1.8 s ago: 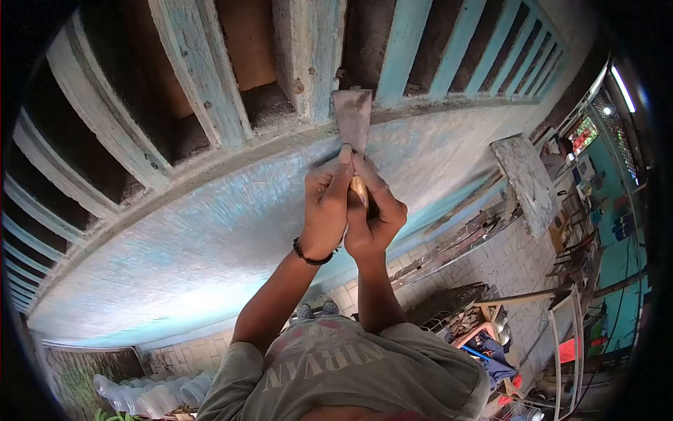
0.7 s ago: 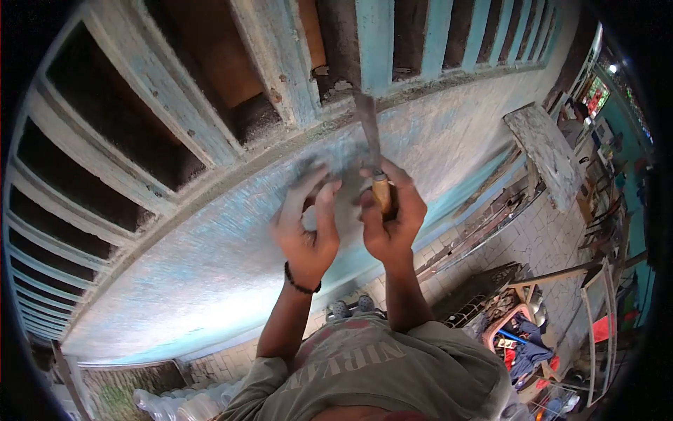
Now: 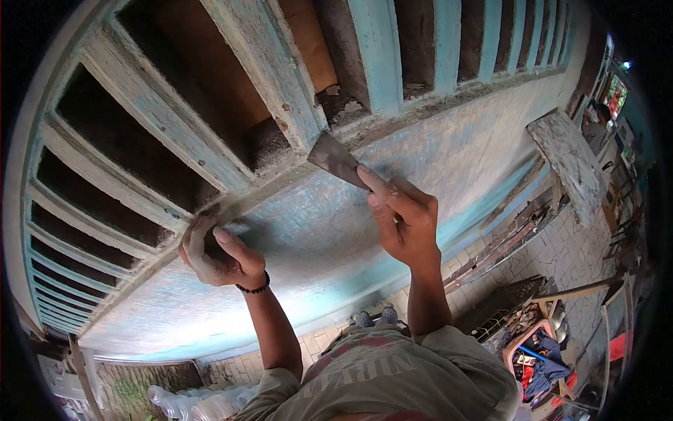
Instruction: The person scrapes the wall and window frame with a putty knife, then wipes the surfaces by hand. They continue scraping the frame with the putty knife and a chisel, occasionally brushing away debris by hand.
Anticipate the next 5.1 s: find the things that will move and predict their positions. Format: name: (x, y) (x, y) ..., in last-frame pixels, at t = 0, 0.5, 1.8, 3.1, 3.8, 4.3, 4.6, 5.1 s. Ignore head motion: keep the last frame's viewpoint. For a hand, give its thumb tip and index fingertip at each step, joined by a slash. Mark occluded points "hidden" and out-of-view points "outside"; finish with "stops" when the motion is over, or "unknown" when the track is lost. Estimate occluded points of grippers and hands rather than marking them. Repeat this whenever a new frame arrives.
putty knife with wooden handle: (357, 177) (356, 171) (342, 143) (329, 107) (316, 66) (299, 24) (293, 24) (296, 96)
right hand: (371, 196)/(363, 168) (371, 190)/(361, 163) (361, 164)/(349, 137) (347, 133)/(336, 97) (341, 93)/(326, 54) (326, 54)/(308, 13) (322, 62)/(302, 18) (308, 126)/(284, 83)

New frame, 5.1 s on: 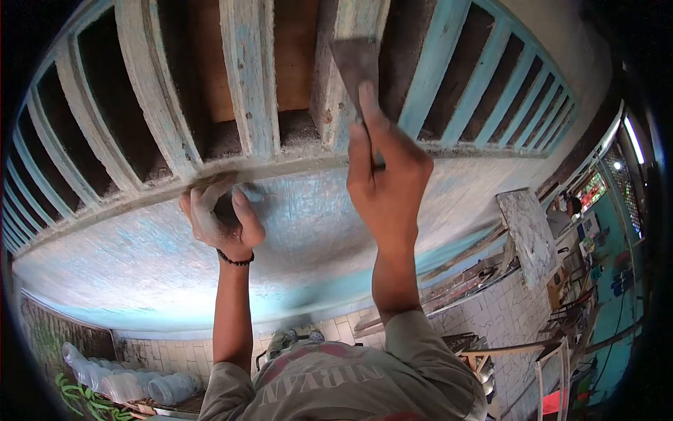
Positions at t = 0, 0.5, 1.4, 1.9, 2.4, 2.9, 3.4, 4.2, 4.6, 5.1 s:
putty knife with wooden handle: (364, 101) (366, 111) (375, 109) (386, 92) (394, 69) (379, 86) (396, 22) (409, 24) (416, 7) (414, 21)
left hand: (236, 189)/(227, 180) (234, 189)/(227, 178) (234, 192)/(230, 182) (237, 191)/(231, 183) (245, 198)/(231, 184) (248, 202)/(232, 186) (246, 200)/(232, 187) stops
right hand: (359, 127)/(363, 88) (357, 144)/(365, 101) (376, 137)/(375, 97) (376, 121)/(383, 72) (387, 97)/(392, 39) (376, 97)/(379, 50) (388, 39)/(389, 2) (411, 30)/outside (414, 8)/outside (424, 22)/outside

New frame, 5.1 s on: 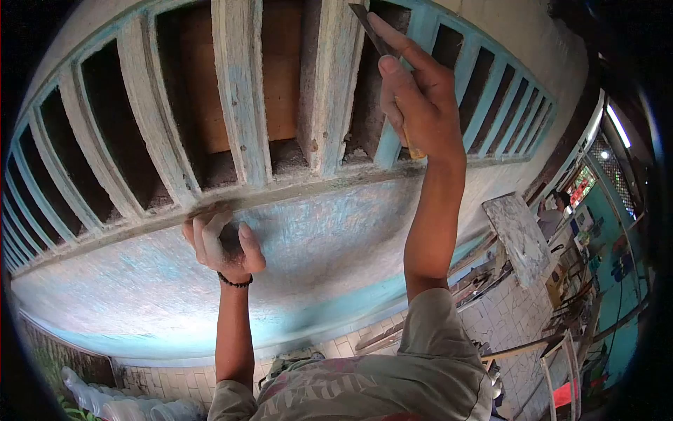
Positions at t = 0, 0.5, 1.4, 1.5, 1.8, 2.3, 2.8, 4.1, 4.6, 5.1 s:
putty knife with wooden handle: (384, 55) (369, 41) (353, 99) (353, 46) (340, 137) (340, 125) (340, 101) (338, 210) (340, 210) (333, 202)
left hand: (242, 223)/(230, 210) (242, 224)/(229, 212) (240, 227)/(233, 214) (241, 230)/(234, 217) (240, 228)/(233, 218) (239, 231)/(230, 221) (245, 231)/(236, 221) (245, 232)/(237, 228) stops
right hand: (392, 56)/(373, 19) (369, 43)/(374, 11) (343, 112)/(350, 76) (342, 64)/(352, 30) (333, 149)/(338, 118) (327, 119)/(328, 77) (326, 101)/(324, 65) (331, 208)/(340, 180) (333, 221)/(340, 195) (324, 206)/(326, 183)

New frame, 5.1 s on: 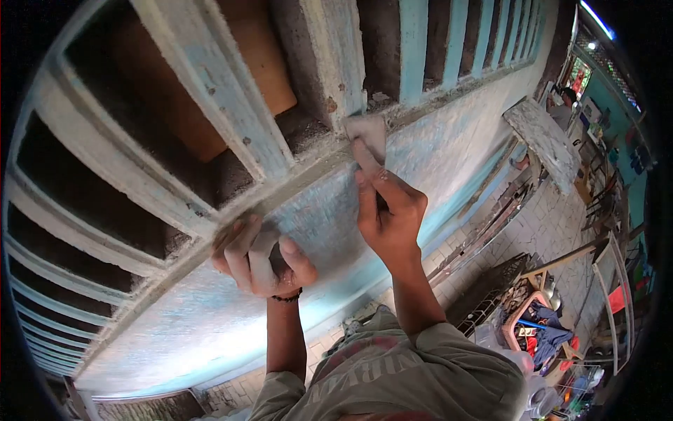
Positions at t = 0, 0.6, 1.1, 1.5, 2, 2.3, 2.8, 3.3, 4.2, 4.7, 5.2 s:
putty knife with wooden handle: (372, 163) (366, 162) (362, 176) (352, 229) (393, 231) (402, 241) (415, 267) (435, 155) outside outside outside
left hand: (284, 238)/(275, 230) (283, 238)/(274, 230) (283, 235)/(275, 227) (280, 248)/(274, 245) (250, 271)/(230, 254) (284, 273)/(269, 262) (307, 263)/(297, 251) (304, 275)/(296, 260) (297, 175)/(281, 157) (299, 187)/(287, 157) (308, 191)/(298, 170)
right hand: (362, 171)/(356, 144) (357, 183)/(339, 164) (350, 192)/(361, 154) (348, 248)/(354, 212) (380, 241)/(397, 212) (394, 237)/(393, 212) (414, 271)/(413, 251) (435, 192)/(437, 154) (293, 13)/outside (260, 43)/outside (298, 21)/outside

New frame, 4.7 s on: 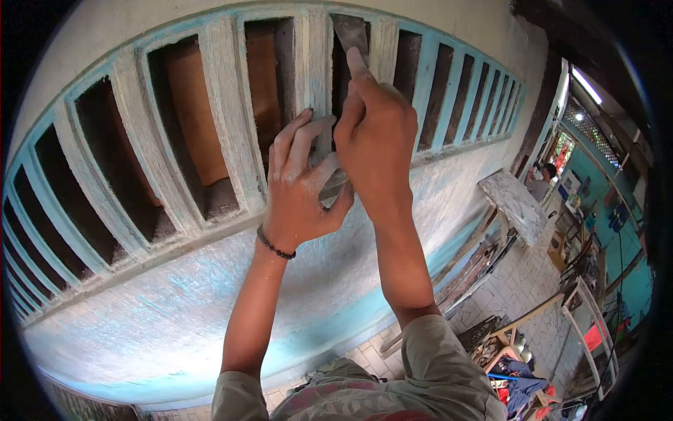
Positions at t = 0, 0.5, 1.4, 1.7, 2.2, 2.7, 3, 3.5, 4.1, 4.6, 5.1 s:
putty knife with wooden handle: (356, 58) (372, 59) (421, 64) (419, 65) (418, 65) (428, 58) (437, 46) (433, 51) (429, 56) (427, 57) (422, 57)
left hand: (344, 183)/(343, 161) (349, 187)/(347, 172) (355, 187)/(349, 172) (357, 190)/(349, 172) (356, 190)/(350, 172) (354, 189)/(349, 175) (357, 189)/(351, 173) (360, 186)/(354, 174) (424, 75)/(434, 83) (422, 57)/(443, 74) (415, 54)/(435, 67)
right hand: (355, 96)/(353, 61) (373, 92)/(369, 57) (423, 87)/(421, 61) (423, 87)/(419, 64) (425, 86)/(421, 63) (435, 81)/(431, 60) (452, 64)/(443, 47) (469, 36)/(458, 33) (445, 88)/(430, 67) (436, 96)/(431, 69) (433, 96)/(428, 65)

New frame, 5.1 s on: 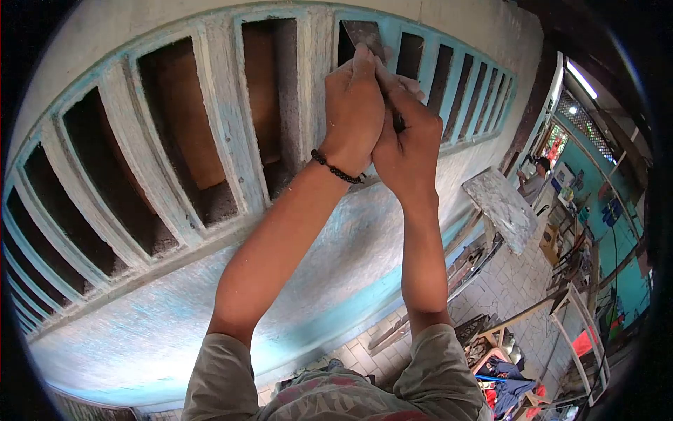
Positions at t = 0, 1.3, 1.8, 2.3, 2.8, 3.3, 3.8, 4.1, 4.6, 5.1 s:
left hand: (361, 50)/(392, 64) (363, 46)/(392, 67) (364, 47)/(393, 64) (368, 43)/(394, 73) (371, 50)/(393, 81) (372, 46)/(391, 76) (376, 47)/(397, 81) (371, 46)/(384, 77) (367, 40)/(390, 73) (373, 38)/(394, 69)
right hand: (384, 103)/(377, 63) (382, 94)/(369, 66) (383, 98)/(372, 67) (390, 99)/(376, 71) (396, 99)/(380, 69) (395, 97)/(382, 68) (397, 100)/(384, 67) (392, 97)/(380, 67) (393, 94)/(378, 61) (395, 91)/(380, 57)

